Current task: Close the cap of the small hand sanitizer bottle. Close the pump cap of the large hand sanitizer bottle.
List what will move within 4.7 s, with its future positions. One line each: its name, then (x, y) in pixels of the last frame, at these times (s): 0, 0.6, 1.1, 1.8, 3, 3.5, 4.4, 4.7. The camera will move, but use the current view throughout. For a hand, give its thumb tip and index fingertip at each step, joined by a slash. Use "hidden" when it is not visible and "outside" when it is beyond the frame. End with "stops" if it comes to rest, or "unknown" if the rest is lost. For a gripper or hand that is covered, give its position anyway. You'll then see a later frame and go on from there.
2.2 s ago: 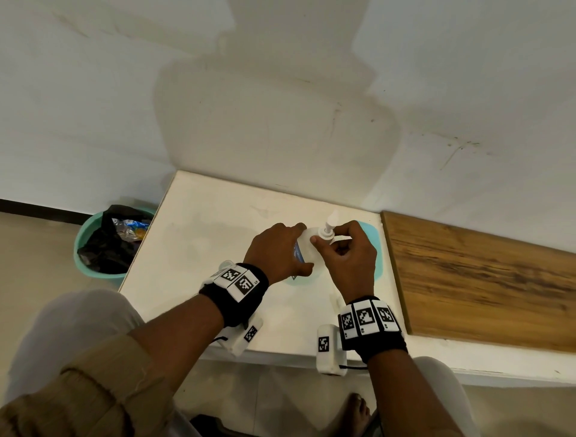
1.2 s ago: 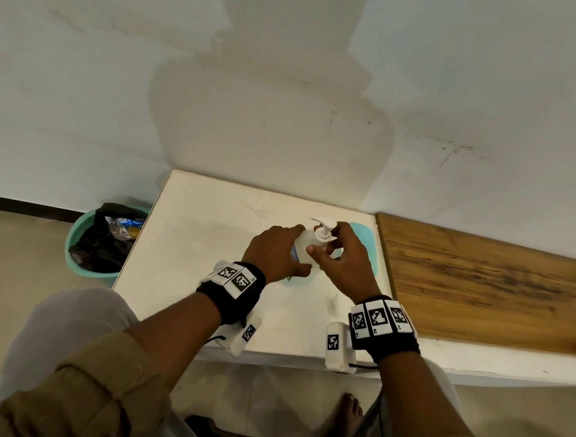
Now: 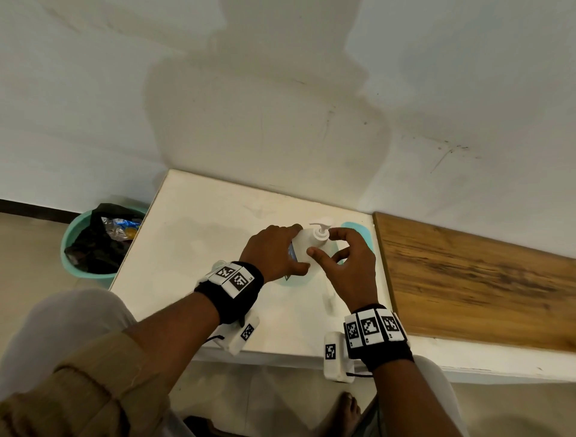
large sanitizer pump bottle: (304, 247) (304, 247) (304, 249) (303, 249) (304, 248) (307, 244) (308, 199) (312, 200)
left hand: (311, 267)/(302, 236) (311, 268)/(301, 239) (311, 267)/(300, 240) (310, 268)/(297, 247) (310, 269)/(302, 241) (312, 263)/(300, 234) (299, 264)/(296, 246) (300, 266)/(303, 244)
right hand: (314, 247)/(329, 232) (309, 244)/(326, 225) (308, 239)/(327, 230) (304, 237)/(322, 231) (316, 244)/(317, 230) (316, 237)/(325, 227) (319, 179)/(327, 170) (321, 189)/(341, 173)

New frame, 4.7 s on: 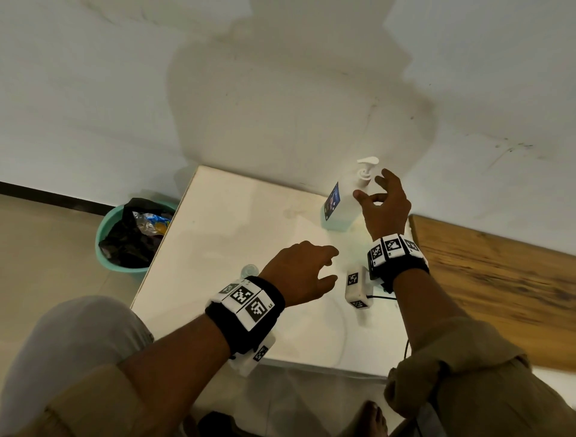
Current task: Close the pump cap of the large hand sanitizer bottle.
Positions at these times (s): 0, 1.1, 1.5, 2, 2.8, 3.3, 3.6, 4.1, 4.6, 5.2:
small clear sanitizer bottle: (249, 272) (249, 272) (249, 272) (251, 274) (264, 273) (280, 264) (287, 254) (297, 250) stops
white spray top with tube: (363, 315) (354, 295) (351, 287) (305, 279) (290, 274) (294, 253) (304, 243) (320, 236) (326, 247) (316, 242)
left hand: (335, 276)/(338, 251) (264, 294)/(259, 224) (250, 297)/(247, 250) (255, 289)/(253, 267) (268, 287)/(265, 268) (286, 277)/(274, 268) (296, 266)/(291, 251) (307, 260)/(307, 244) (313, 265)/(314, 246) (314, 256)/(315, 253)
right hand: (358, 191)/(381, 174) (352, 308)/(369, 296) (342, 284)/(343, 272) (295, 279)/(299, 267) (289, 277)/(283, 260) (290, 262)/(294, 245) (301, 252)/(302, 234) (315, 244)/(317, 225) (320, 256)/(318, 240) (303, 243)/(328, 236)

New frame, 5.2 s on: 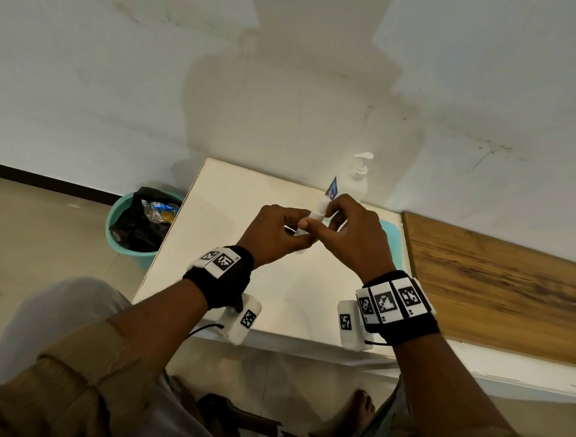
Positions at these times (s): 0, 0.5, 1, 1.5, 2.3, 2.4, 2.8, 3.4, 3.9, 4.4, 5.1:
left hand: (314, 234)/(314, 232) (317, 237)/(320, 224) (319, 229)/(321, 218) (317, 237)/(315, 233) (312, 241)/(313, 234) (314, 237)/(315, 227) (316, 241)/(315, 238) (314, 236)/(319, 222) (317, 234)/(318, 223) (320, 226)/(320, 211) (319, 224)/(321, 201)
right hand: (304, 220)/(327, 216) (314, 219)/(322, 209) (314, 214)/(320, 199) (308, 221)/(326, 226) (298, 232)/(328, 234) (301, 230)/(321, 215) (301, 228)/(326, 230) (303, 225)/(323, 224) (311, 225)/(324, 220) (311, 217)/(318, 208) (312, 212)/(321, 207)

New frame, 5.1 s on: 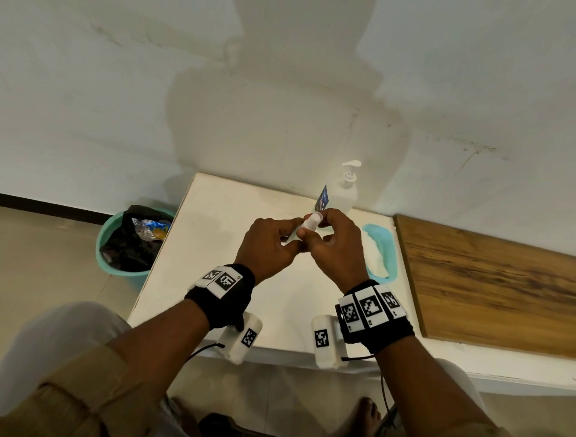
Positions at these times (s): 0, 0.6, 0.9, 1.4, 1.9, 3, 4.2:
small clear sanitizer bottle: (297, 234) (303, 234) (312, 250) (313, 248) (311, 251) (321, 248) (322, 256)
white spray top with tube: (312, 222) (313, 218) (312, 217) (308, 230) (301, 231) (316, 227) (317, 237)
small clear cap: hidden (315, 212) (311, 210) (308, 215) (291, 212) (300, 211) (292, 214)
left hand: (311, 236)/(311, 213) (313, 243)/(308, 226) (304, 217)/(308, 208) (303, 214)/(309, 214) (292, 206)/(301, 209) (297, 201)/(304, 207) (298, 217)/(290, 216)
right hand: (303, 224)/(311, 218) (306, 229)/(307, 219) (317, 222)/(303, 220) (292, 239)/(311, 223) (298, 240)/(303, 211) (315, 233)/(318, 215) (309, 247)/(315, 223)

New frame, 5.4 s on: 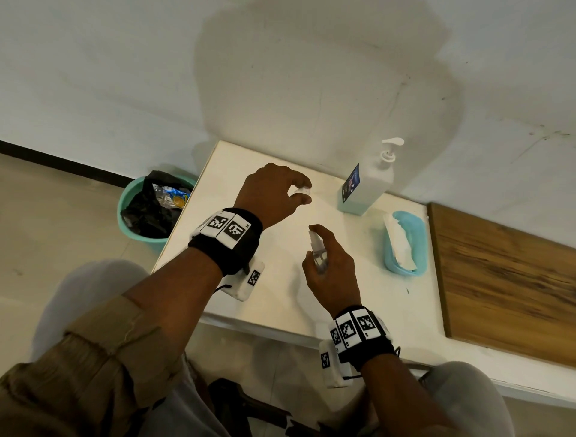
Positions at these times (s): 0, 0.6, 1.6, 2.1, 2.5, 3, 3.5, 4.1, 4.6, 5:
small clear sanitizer bottle: (320, 259) (317, 258) (322, 250) (317, 273) (309, 273) (324, 265) (331, 263) (335, 261) (338, 265) (334, 266)
white spray top with tube: (316, 241) (313, 240) (320, 232) (313, 256) (305, 256) (322, 245) (329, 240) (334, 243) stops
small clear cap: (303, 191) (301, 187) (298, 188) (297, 192) (297, 195) (309, 202) (327, 214) (336, 230) (339, 238) (334, 239)
left hand: (312, 191)/(309, 183) (309, 186)/(306, 180) (308, 190)/(302, 180) (306, 193)/(301, 184) (307, 195)/(301, 188) (318, 206)/(309, 199) (333, 219)/(329, 212) (339, 231)/(337, 221) (342, 238)/(339, 230) (340, 247)/(330, 240)
right hand: (306, 255)/(313, 227) (306, 254)/(311, 227) (311, 245)/(318, 217) (309, 271)/(311, 242) (300, 270)/(302, 242) (310, 258)/(330, 227) (318, 254)/(342, 224) (322, 249)/(343, 216) (326, 254)/(340, 225) (326, 261)/(337, 230)

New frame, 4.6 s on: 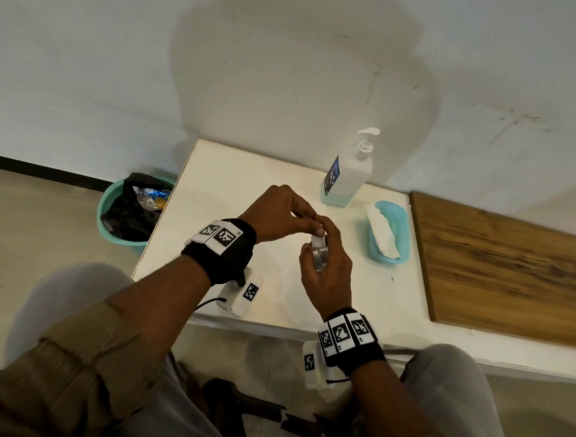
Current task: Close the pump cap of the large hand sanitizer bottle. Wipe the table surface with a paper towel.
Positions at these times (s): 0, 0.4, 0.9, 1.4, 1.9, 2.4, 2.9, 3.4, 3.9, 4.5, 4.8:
small clear sanitizer bottle: (320, 257) (316, 258) (286, 208) (258, 168) stops
white spray top with tube: (318, 241) (316, 239) (290, 194) (262, 156) stops
small clear cap: (319, 230) (314, 231) (290, 189) (262, 150) stops
white paper towel: (383, 231) (383, 231) (383, 231) (383, 231) (383, 231) (383, 231) (377, 220) (379, 185) (288, 230) (305, 191) (283, 214)
left hand: (322, 230)/(319, 222) (321, 238)/(311, 232) (266, 235)/(254, 221) (257, 211)/(247, 200) (260, 212)/(250, 200) (264, 218)/(248, 213) (251, 243)/(241, 225) (257, 261)/(255, 235) (256, 242)/(247, 219) (242, 228)/(234, 211) (236, 220)/(232, 209)
right hand: (308, 246)/(320, 217) (308, 253)/(317, 222) (276, 210)/(286, 194) (250, 173)/(261, 159) (261, 181)/(272, 163) (362, 222)/(387, 216) (370, 231)/(377, 241) (389, 202)/(387, 202) (295, 247)/(297, 227) (305, 211)/(307, 205) (292, 233)/(293, 211)

